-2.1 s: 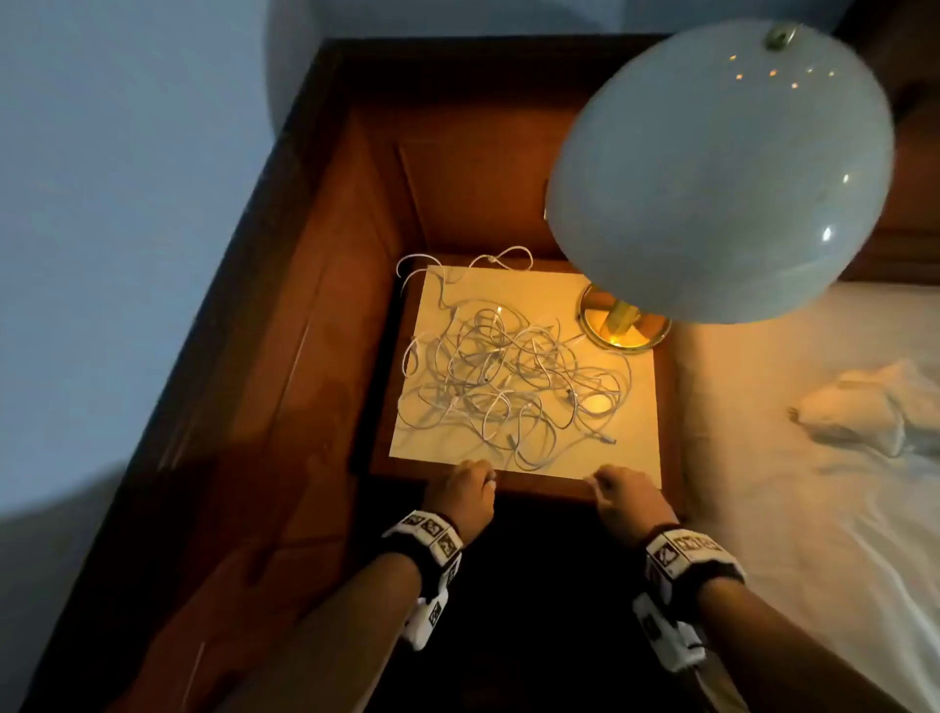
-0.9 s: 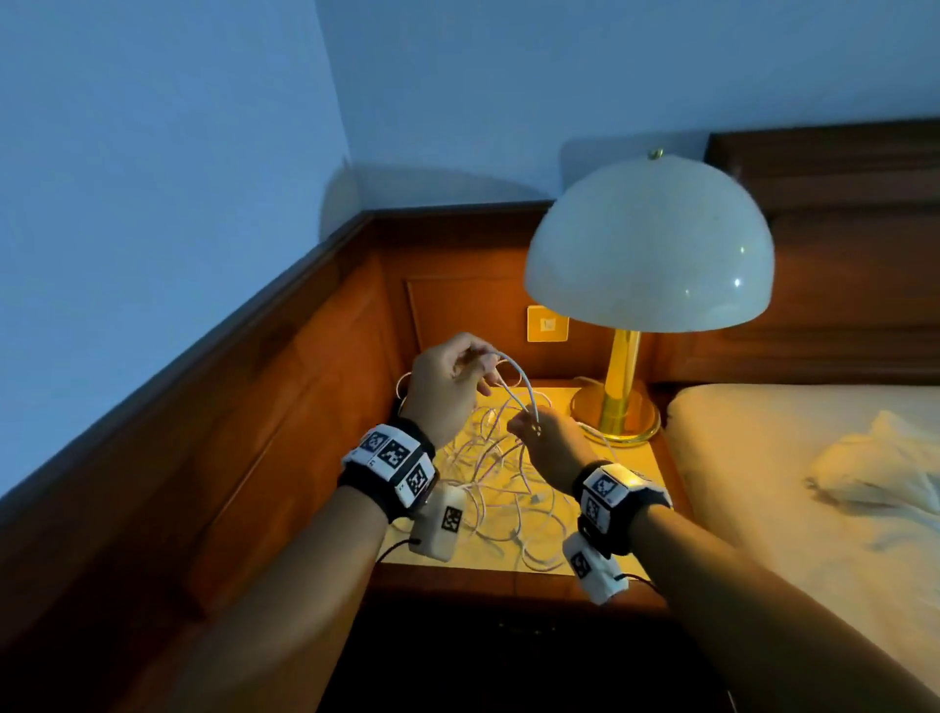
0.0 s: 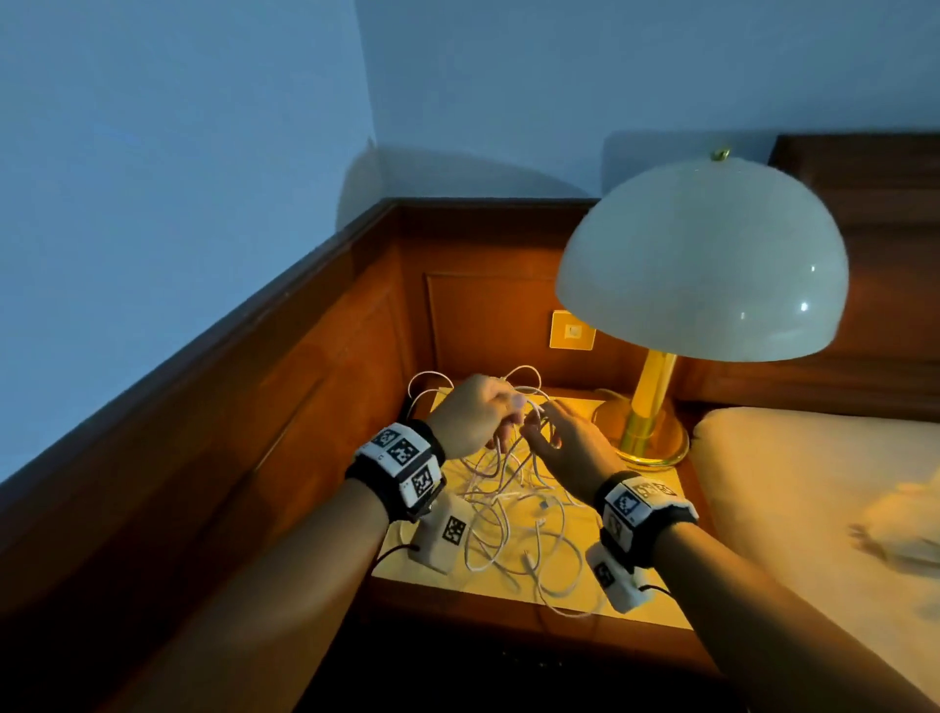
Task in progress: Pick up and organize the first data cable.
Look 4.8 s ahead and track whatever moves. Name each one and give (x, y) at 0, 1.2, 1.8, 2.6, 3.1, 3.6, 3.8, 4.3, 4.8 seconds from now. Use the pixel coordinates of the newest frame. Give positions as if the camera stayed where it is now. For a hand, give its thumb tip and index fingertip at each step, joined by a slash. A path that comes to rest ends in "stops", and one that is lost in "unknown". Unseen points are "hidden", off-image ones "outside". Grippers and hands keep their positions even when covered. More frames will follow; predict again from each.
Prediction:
white data cable: (514, 419) (473, 378) (414, 335) (496, 410) (431, 315) (452, 444) (464, 498) (536, 646) outside
left hand: (518, 397)/(514, 426) (510, 364)/(495, 402) (410, 307)/(427, 334) (510, 445)/(494, 404) (430, 331)/(411, 325) (438, 445)/(435, 439) (450, 490)/(434, 485) (420, 693)/(492, 567) (554, 689)/(538, 692)
right hand: (523, 427)/(528, 425) (515, 394)/(507, 404) (502, 439)/(514, 420) (507, 417)/(502, 428) (509, 449)/(507, 452) (516, 408)/(490, 423) (521, 463)/(508, 490) (563, 585)/(565, 610) (579, 656)/(577, 654)

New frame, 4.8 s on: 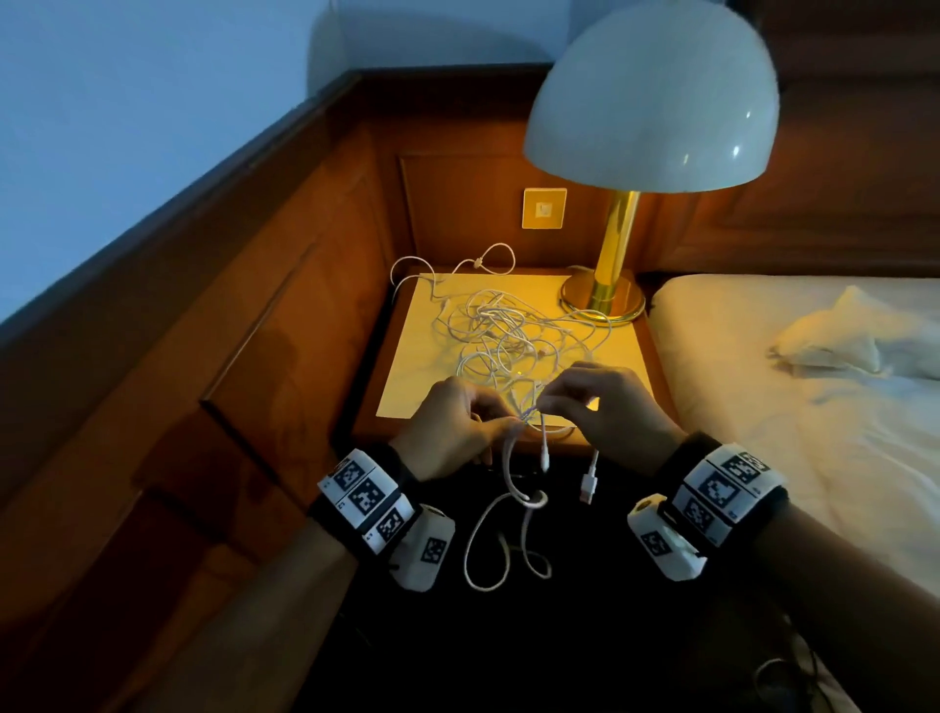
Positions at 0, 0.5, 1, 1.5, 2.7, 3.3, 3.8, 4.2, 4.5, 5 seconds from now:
white data cable: (517, 492) (481, 453) (553, 451) (507, 405) (509, 348) (488, 358) (502, 369) (518, 370) (503, 314) (505, 367)
left hand: (525, 425)/(513, 431) (495, 383)/(487, 391) (505, 332)/(505, 393) (514, 299)/(537, 352) (533, 299)/(544, 368) (521, 315)/(538, 334) (530, 319)/(542, 396) (535, 311)/(570, 341) (532, 315)/(539, 331) (534, 321)/(543, 399)
right hand: (543, 404)/(541, 404) (498, 415)/(505, 420) (522, 367)/(516, 376) (523, 346)/(509, 355) (530, 313)/(534, 315) (493, 408)/(496, 426) (522, 349)/(533, 347) (526, 375)/(511, 373) (496, 405)/(495, 420) (530, 341)/(539, 342)

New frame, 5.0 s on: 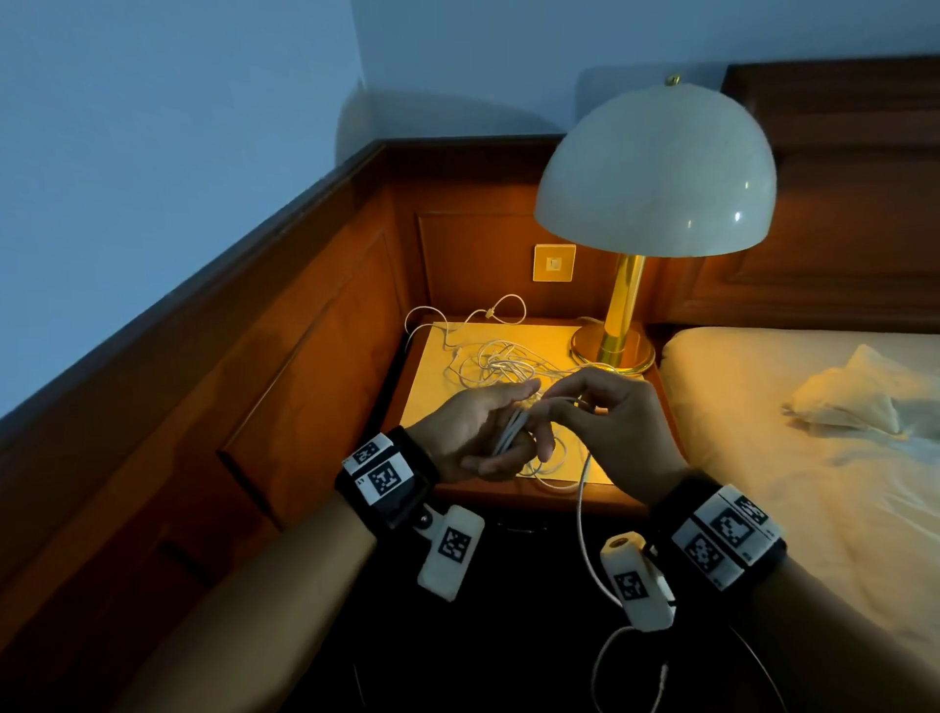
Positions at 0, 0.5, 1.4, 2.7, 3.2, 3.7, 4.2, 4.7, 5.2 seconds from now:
white data cable: (514, 428) (537, 399) (536, 411) (524, 378) (515, 369) (491, 360) (508, 407) (535, 402) (562, 391)
left hand: (543, 383)/(552, 461) (554, 357)/(583, 380) (552, 373)/(587, 428) (514, 316)/(557, 348) (549, 374)/(525, 404) (484, 305)/(503, 321) (544, 354)/(531, 427) (543, 314)/(552, 387) (540, 353)/(566, 376)
right hand: (540, 403)/(548, 404) (521, 449)/(520, 477) (572, 378)/(556, 384) (530, 424)/(523, 440) (525, 423)/(514, 428) (546, 422)/(529, 403) (541, 393)/(526, 389) (565, 367)/(564, 370) (604, 358)/(598, 368)

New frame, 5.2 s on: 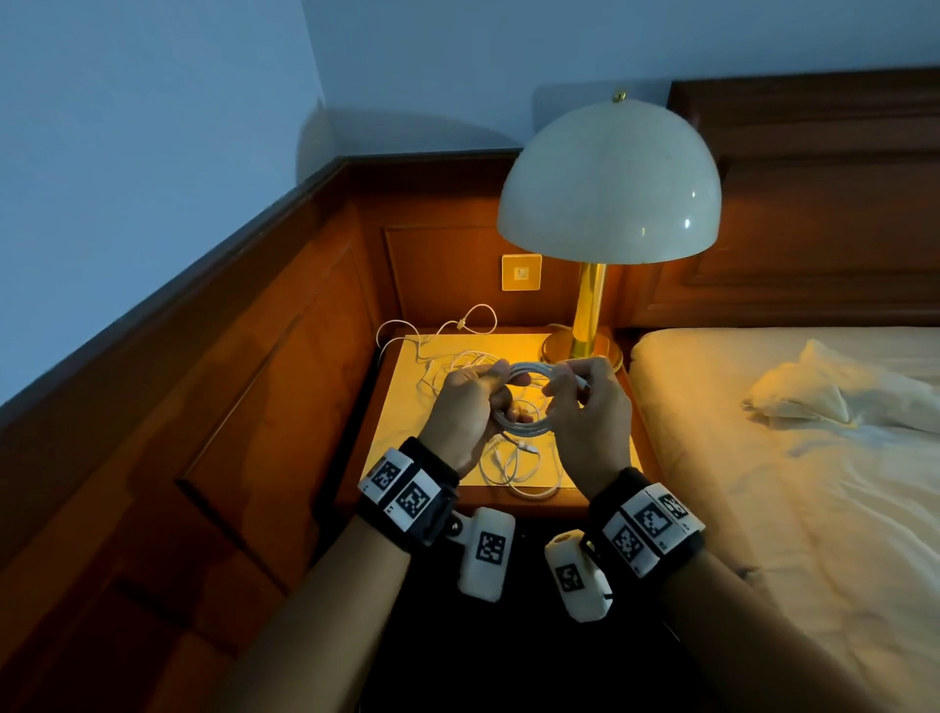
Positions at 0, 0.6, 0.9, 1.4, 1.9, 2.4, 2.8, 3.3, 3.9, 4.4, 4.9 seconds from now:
white data cable: (526, 398) (515, 391) (506, 392) (508, 390) (502, 396) (507, 395) (518, 401) (536, 391) (535, 388) (537, 372) (541, 376)
left hand: (503, 363)/(529, 384) (500, 354)/(518, 374) (489, 354)/(505, 371) (486, 352)/(500, 367) (473, 364)/(496, 378) (479, 357)/(500, 376) (502, 367)/(520, 382) (477, 394)/(489, 399) (508, 375)/(502, 375) (508, 390)/(506, 378) (536, 431)/(537, 426)
right hand: (563, 364)/(559, 375) (544, 373)/(536, 366) (546, 383)/(518, 374) (522, 389)/(518, 384) (523, 406)/(518, 383) (510, 390)/(521, 353) (537, 362)/(538, 391) (563, 353)/(567, 383) (564, 352)/(561, 379) (572, 335)/(566, 386) (575, 327)/(573, 371)

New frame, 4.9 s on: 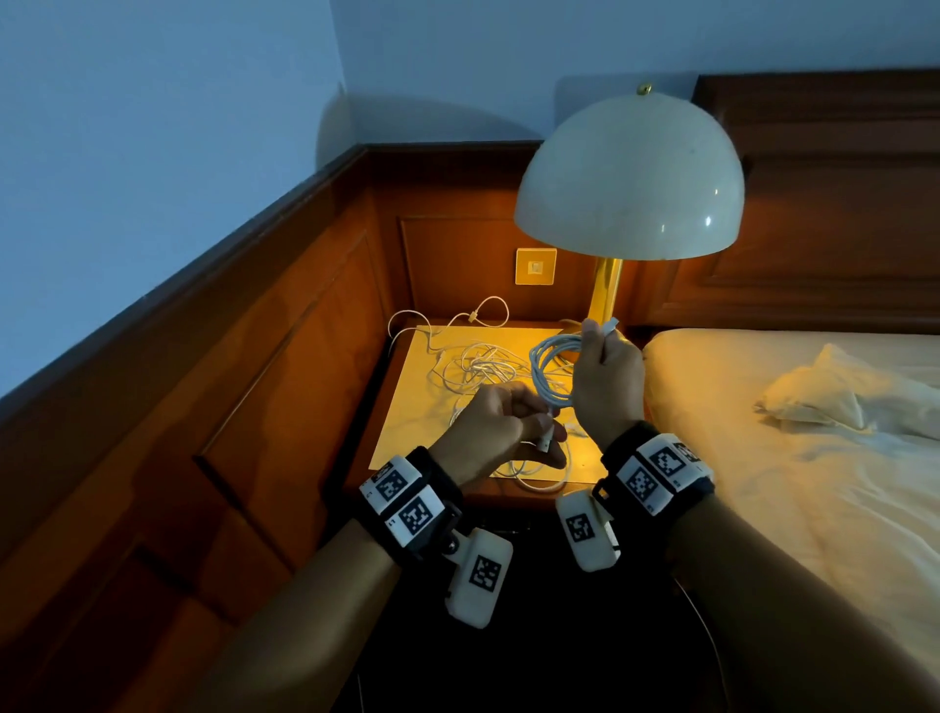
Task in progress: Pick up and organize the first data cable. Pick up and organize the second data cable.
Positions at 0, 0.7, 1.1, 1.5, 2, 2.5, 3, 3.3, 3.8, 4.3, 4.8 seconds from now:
white data cable: (557, 369) (555, 391) (570, 401) (567, 416) (564, 432) (614, 434) (623, 411) (615, 428) (614, 418) (612, 412) (614, 404)
left hand: (549, 423)/(551, 417) (533, 400)/(542, 416) (550, 428)/(556, 446) (544, 444)/(550, 465) (522, 435)/(525, 446) (530, 442)/(558, 435) (455, 465)/(447, 442) (460, 464)/(437, 435) stops
right hand: (593, 321)/(589, 365) (603, 346)/(576, 359) (614, 361)/(592, 369) (603, 376)/(582, 379) (584, 420)/(575, 433) (632, 443)/(626, 451) (645, 439)/(636, 418) (641, 480)/(632, 466) (625, 464)/(628, 462) (611, 457)/(618, 436) (568, 444)/(577, 455)

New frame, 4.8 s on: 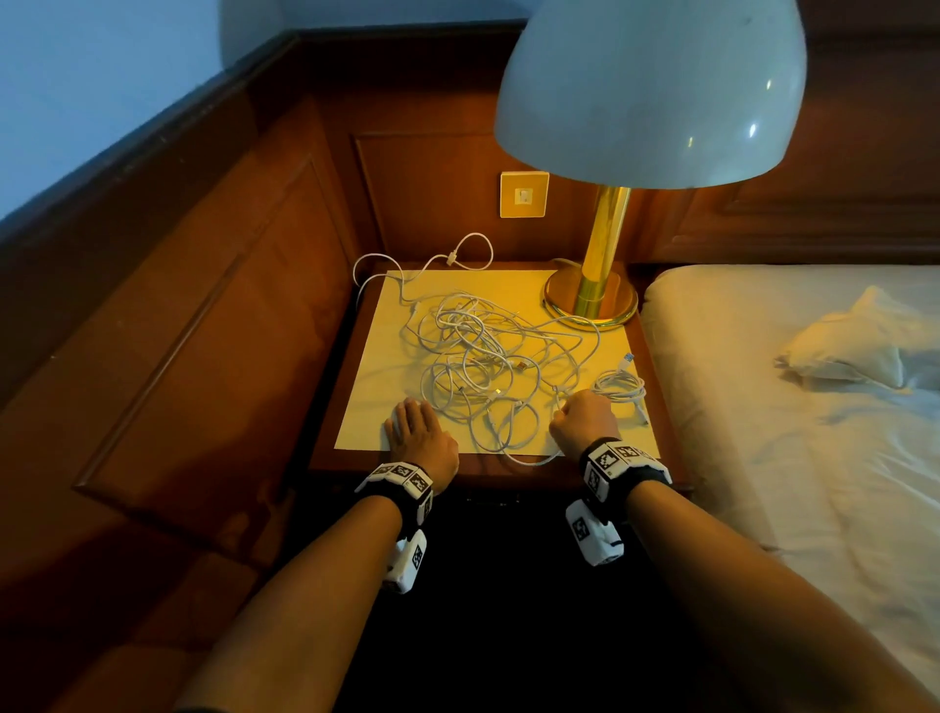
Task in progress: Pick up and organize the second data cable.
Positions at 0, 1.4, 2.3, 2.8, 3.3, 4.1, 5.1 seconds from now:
white data cable: (536, 426) (429, 200) (451, 356) (390, 272) (434, 235) (323, 251) (289, 281)
left hand: (443, 435)/(420, 405) (411, 214)/(411, 224) (455, 297)/(454, 329) (320, 235)/(341, 258) (472, 299)/(456, 308) (331, 240)/(346, 268) (323, 231)/(318, 266)
right hand: (561, 414)/(573, 429) (420, 270)/(442, 244) (466, 315)/(451, 313) (477, 314)/(473, 327) (457, 228)/(452, 245) (439, 299)/(445, 306) (441, 362)/(436, 375)

